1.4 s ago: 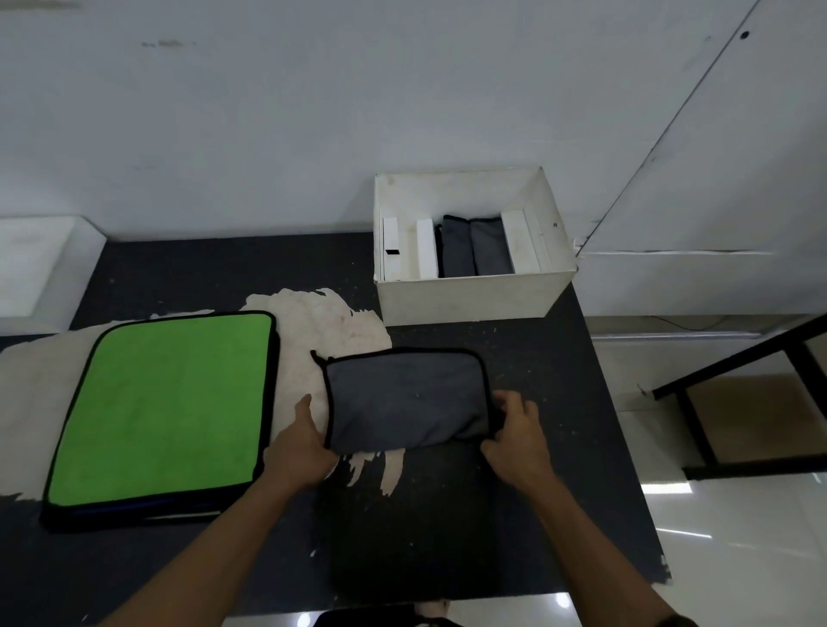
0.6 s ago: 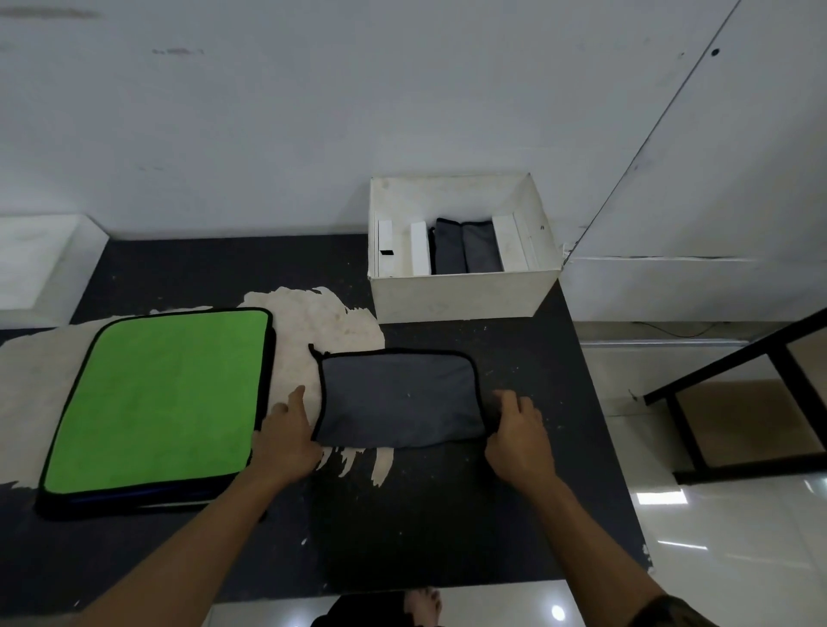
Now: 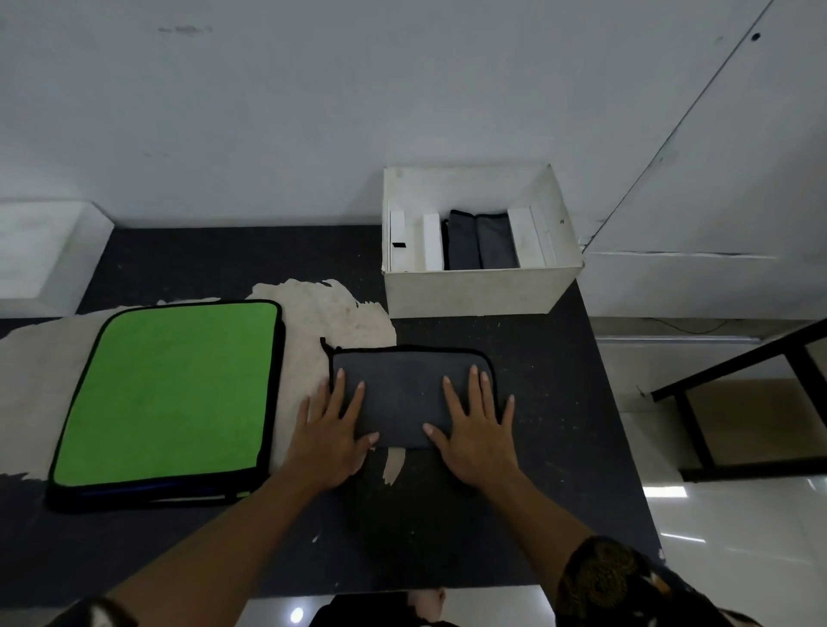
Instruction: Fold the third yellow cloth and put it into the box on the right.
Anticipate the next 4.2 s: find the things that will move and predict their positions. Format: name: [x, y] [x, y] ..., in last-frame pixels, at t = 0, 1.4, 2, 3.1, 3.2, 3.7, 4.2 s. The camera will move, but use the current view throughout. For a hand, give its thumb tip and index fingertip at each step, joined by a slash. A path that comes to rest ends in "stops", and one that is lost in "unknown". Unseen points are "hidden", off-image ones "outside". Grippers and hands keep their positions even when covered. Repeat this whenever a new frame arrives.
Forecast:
gray cloth with black trim: [408, 397] [445, 437] [421, 433] [393, 433] stops
left hand: [376, 427]/[357, 378] [442, 416]/[427, 392] [425, 403]/[423, 406] [360, 454]/[357, 414] [356, 456]/[352, 417] [380, 439]/[379, 393] [378, 455]/[371, 406]
right hand: [427, 420]/[450, 374] [505, 435]/[509, 434] [429, 467]/[440, 433] [429, 487]/[425, 469] [426, 490]/[425, 470] [400, 466]/[416, 446] [404, 478]/[420, 428]

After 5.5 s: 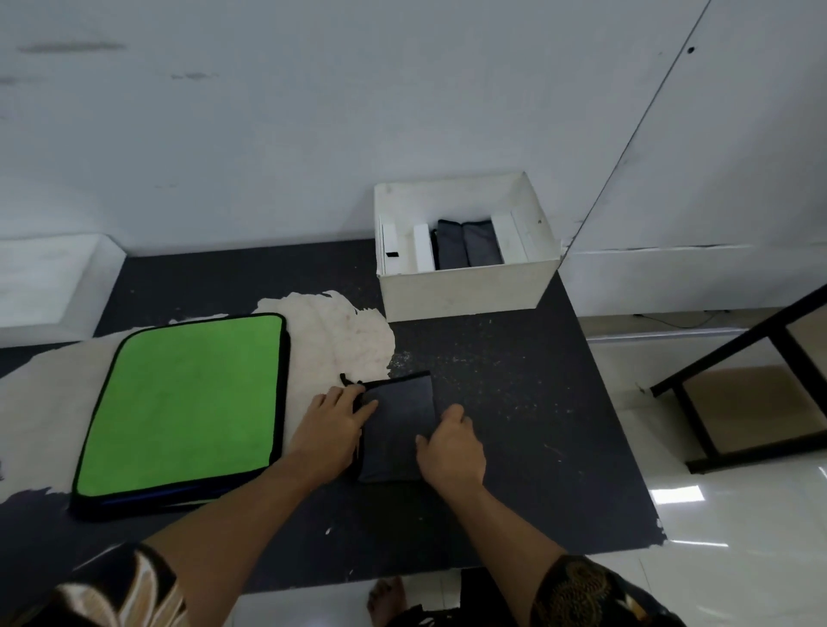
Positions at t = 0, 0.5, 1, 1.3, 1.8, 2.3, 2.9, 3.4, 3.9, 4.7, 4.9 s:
gray cloth with black trim: [395, 427] [404, 434] [413, 445] [409, 434] [385, 415] [379, 418] [375, 421] [375, 419] [375, 417] [374, 384] [394, 337]
left hand: [343, 456]/[361, 416] [423, 396]/[402, 396] [443, 392]/[418, 397] [425, 383]/[418, 403] [372, 386]/[377, 390] [354, 399]/[357, 407] [347, 398]/[347, 405] [360, 431]/[354, 424] [366, 418]/[356, 405] [373, 361]/[373, 359] [386, 316]/[389, 303]
right hand: [419, 434]/[443, 421] [434, 441]/[440, 433] [426, 443]/[438, 421] [429, 456]/[439, 436] [411, 469]/[404, 441] [396, 481]/[387, 469] [384, 442]/[390, 446] [385, 447]/[390, 418] [381, 427]/[397, 405] [376, 382]/[378, 367] [390, 320]/[395, 311]

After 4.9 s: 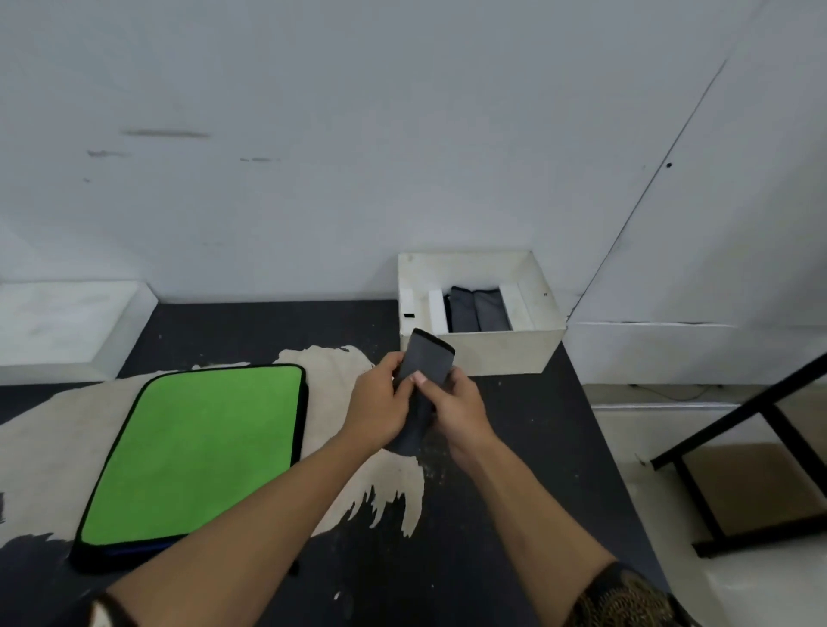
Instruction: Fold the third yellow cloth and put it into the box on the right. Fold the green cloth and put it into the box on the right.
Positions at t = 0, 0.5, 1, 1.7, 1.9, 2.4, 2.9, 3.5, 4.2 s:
gray cloth with black trim: [419, 392] [499, 292] [456, 304] [435, 316] [438, 310] stops
left hand: [414, 371]/[416, 360] [495, 282]/[496, 270] [452, 309]/[444, 299] [432, 327]/[424, 319] [431, 327]/[421, 313] [443, 312]/[434, 302] [432, 303]/[410, 276] [233, 437]/[212, 392] [171, 566]/[176, 536]
right hand: [417, 376]/[420, 367] [505, 266]/[503, 267] [460, 289]/[459, 285] [444, 302]/[449, 291] [451, 298]/[457, 291] [441, 318]/[437, 292] [437, 295]/[450, 275] [277, 430]/[307, 388] [249, 528]/[257, 503]

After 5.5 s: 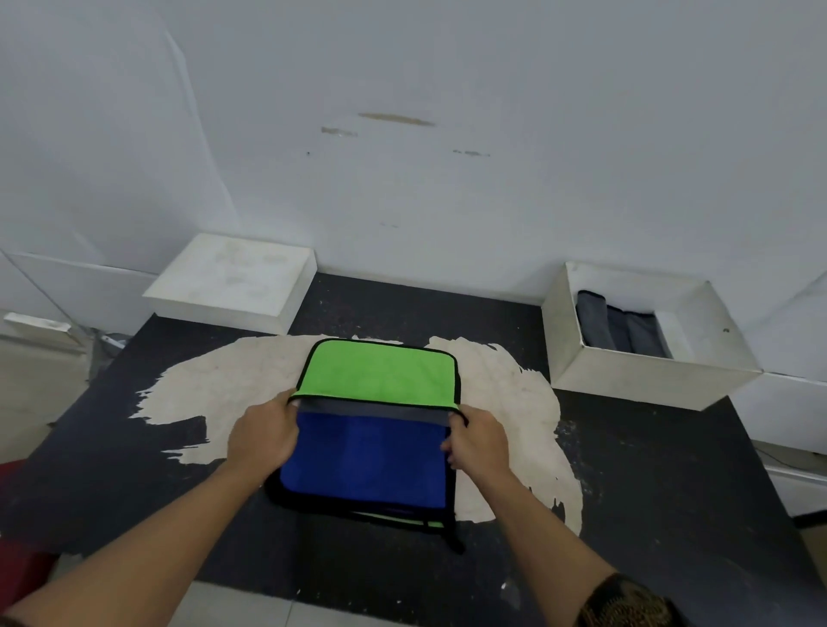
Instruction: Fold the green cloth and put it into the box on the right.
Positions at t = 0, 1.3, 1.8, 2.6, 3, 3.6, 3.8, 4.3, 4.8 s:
green cloth with gray back: [380, 380] [378, 398] [376, 401] [584, 349] [565, 477] [590, 497] [593, 496] [603, 504] [603, 504]
left hand: [290, 400]/[297, 404] [296, 429]/[309, 412] [294, 404]/[314, 384] [485, 338]/[496, 297] [499, 482]/[488, 441] [494, 543]/[498, 520] [495, 548]/[498, 522] [536, 607]/[530, 561] [509, 583]/[523, 546]
right hand: [456, 415]/[444, 427] [454, 417]/[462, 426] [460, 418]/[450, 409] [692, 397]/[698, 360] [639, 547]/[644, 519] [694, 577]/[678, 541] [707, 582]/[686, 549] [671, 624]/[671, 585] [702, 620]/[674, 580]

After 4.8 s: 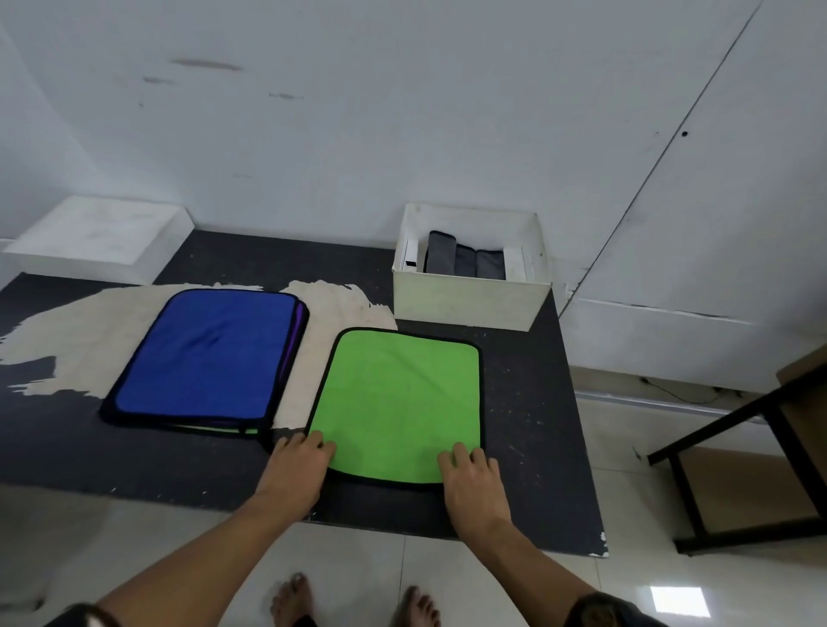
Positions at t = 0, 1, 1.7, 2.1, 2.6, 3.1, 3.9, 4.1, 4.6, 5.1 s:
green cloth with gray back: [398, 405] [398, 414] [401, 386] [403, 386] [402, 378] [404, 378] [415, 397] stops
left hand: [302, 472]/[327, 444] [298, 473]/[317, 465] [328, 363]/[331, 358] [334, 357]/[336, 356] [337, 342]/[335, 350] [343, 370]/[319, 367] [348, 403]/[325, 376] [392, 413]/[397, 380] [390, 415]/[368, 371] [363, 418]/[359, 389]
right hand: [464, 490]/[449, 462] [470, 504]/[462, 488] [484, 382]/[486, 388] [479, 370]/[483, 372] [481, 358]/[487, 354] [472, 381]/[501, 371] [481, 427]/[500, 412] [422, 420]/[427, 397] [442, 405]/[465, 373] [474, 408]/[505, 392]

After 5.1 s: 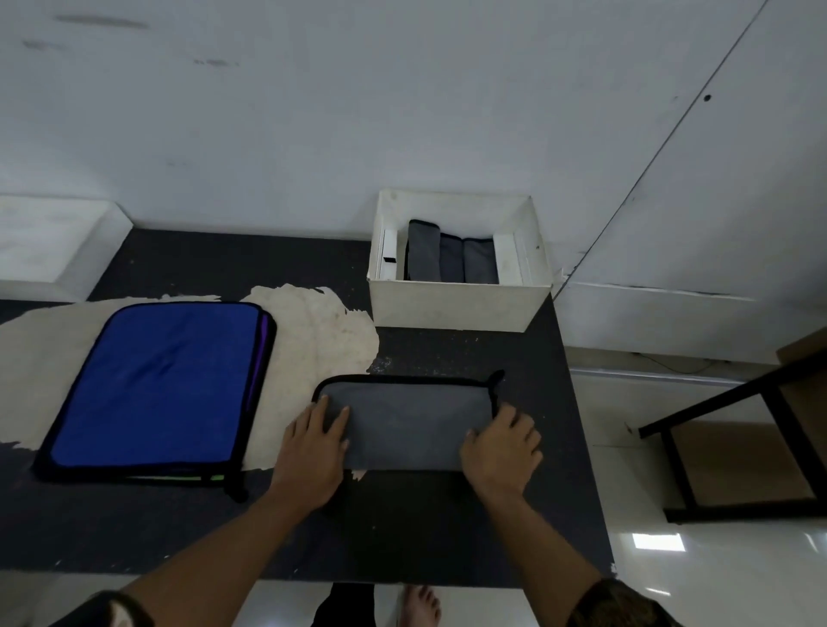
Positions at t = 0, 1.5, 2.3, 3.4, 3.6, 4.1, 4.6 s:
green cloth with gray back: [403, 423] [397, 425] [385, 430] stops
left hand: [345, 450]/[339, 414] [367, 404]/[370, 407] [352, 444]/[341, 409] [384, 450]/[366, 403] [383, 449]/[368, 401] [383, 446]/[367, 403] [369, 482]/[359, 446]
right hand: [469, 431]/[502, 411] [430, 469]/[441, 434] [428, 478]/[422, 441] [387, 447]/[402, 399] [390, 436]/[404, 393] [391, 437]/[411, 394] [412, 451]/[433, 432]

